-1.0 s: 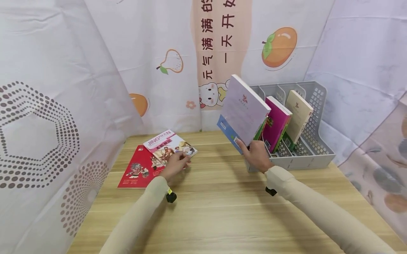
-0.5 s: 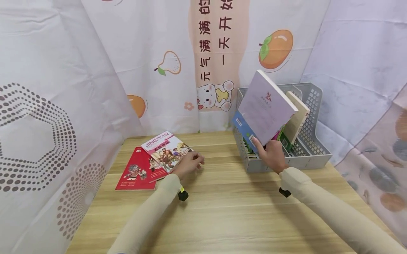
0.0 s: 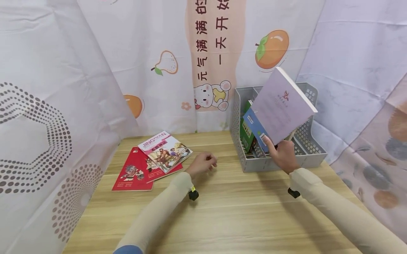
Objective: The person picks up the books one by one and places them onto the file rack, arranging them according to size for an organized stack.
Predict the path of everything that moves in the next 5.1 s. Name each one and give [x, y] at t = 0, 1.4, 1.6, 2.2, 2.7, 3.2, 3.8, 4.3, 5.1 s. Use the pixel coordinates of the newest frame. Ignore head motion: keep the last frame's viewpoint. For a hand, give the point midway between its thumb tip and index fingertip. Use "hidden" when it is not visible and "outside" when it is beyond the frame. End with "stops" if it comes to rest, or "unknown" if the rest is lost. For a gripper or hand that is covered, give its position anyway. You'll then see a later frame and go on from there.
lavender book with blue band: [279, 109] [322, 108] [308, 107] [292, 111] [289, 116] stops
left hand: [220, 162] [249, 164] [251, 164] [250, 163] [250, 164] [251, 164] [226, 146] [197, 147] [164, 157]
right hand: [272, 142] [309, 142] [303, 140] [290, 141] [290, 140] [291, 138] [280, 145] [240, 139] [206, 145]

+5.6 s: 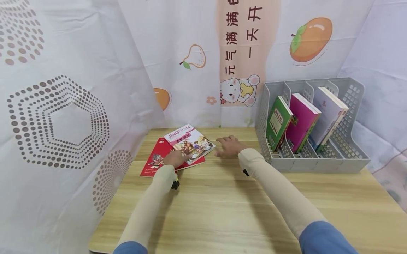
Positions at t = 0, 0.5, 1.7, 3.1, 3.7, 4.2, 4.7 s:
pink and white illustrated book: [189, 143] [188, 143] [192, 142] [206, 128] [211, 124] [219, 115] [238, 109]
left hand: [190, 160] [190, 158] [188, 151] [211, 139] [208, 136] [201, 139] [209, 142]
right hand: [219, 147] [216, 150] [225, 148] [213, 153] [227, 145] [235, 138] [249, 134]

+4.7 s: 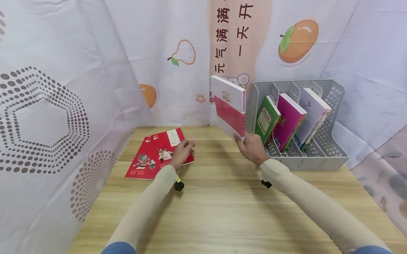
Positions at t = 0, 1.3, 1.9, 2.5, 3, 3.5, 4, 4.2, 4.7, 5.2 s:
pink and white illustrated book: [229, 109] [293, 99] [318, 97] [346, 87] [377, 82] [377, 87] [344, 105] [336, 110] [329, 115] [328, 118]
left hand: [198, 142] [244, 157] [263, 159] stops
right hand: [239, 134] [285, 128] [302, 128] [323, 123] [351, 118] [359, 118] [343, 138] [337, 141] [327, 146] [328, 140]

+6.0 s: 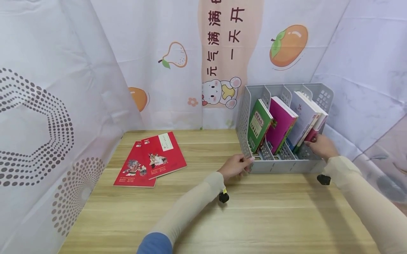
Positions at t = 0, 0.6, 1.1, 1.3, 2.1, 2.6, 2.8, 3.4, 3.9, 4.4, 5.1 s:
red book with white title label: [163, 155] [163, 155] [163, 155] [163, 155] [163, 155] [163, 155] [163, 155] [168, 152] [179, 146] [186, 142] [186, 146]
left hand: [255, 163] [223, 148] [197, 147] [192, 148] [169, 155] [156, 169] [155, 169] [158, 160] [169, 155] [178, 150] [189, 144]
right hand: [314, 142] [289, 148] [238, 139] [230, 140] [207, 146] [205, 151] [208, 153] [213, 155] [205, 154] [205, 160] [202, 153]

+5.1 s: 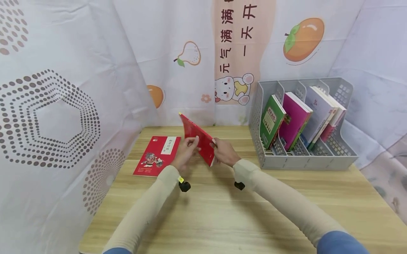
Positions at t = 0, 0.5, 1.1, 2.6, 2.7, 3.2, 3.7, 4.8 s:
red book with white title label: [198, 139] [196, 134] [207, 134] [267, 106] [272, 105] [299, 98] [321, 94] [391, 84]
left hand: [201, 138] [192, 144] [199, 140] [227, 150] [230, 150] [245, 154] [263, 154] [271, 157]
right hand: [214, 147] [216, 147] [223, 152] [270, 136] [273, 135] [290, 130] [307, 125] [357, 118]

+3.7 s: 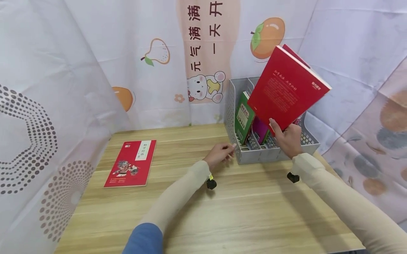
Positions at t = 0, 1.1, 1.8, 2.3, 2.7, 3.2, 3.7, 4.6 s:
red book with white title label: [287, 89] [343, 78] [347, 82] [309, 103] [306, 104] [302, 109] [302, 110] [304, 106]
left hand: [239, 150] [246, 153] [246, 153] [246, 153] [246, 153] [246, 154] [246, 154] [192, 137]
right hand: [277, 119] [318, 110] [328, 115] [309, 128] [301, 132] [301, 133] [302, 133] [267, 133]

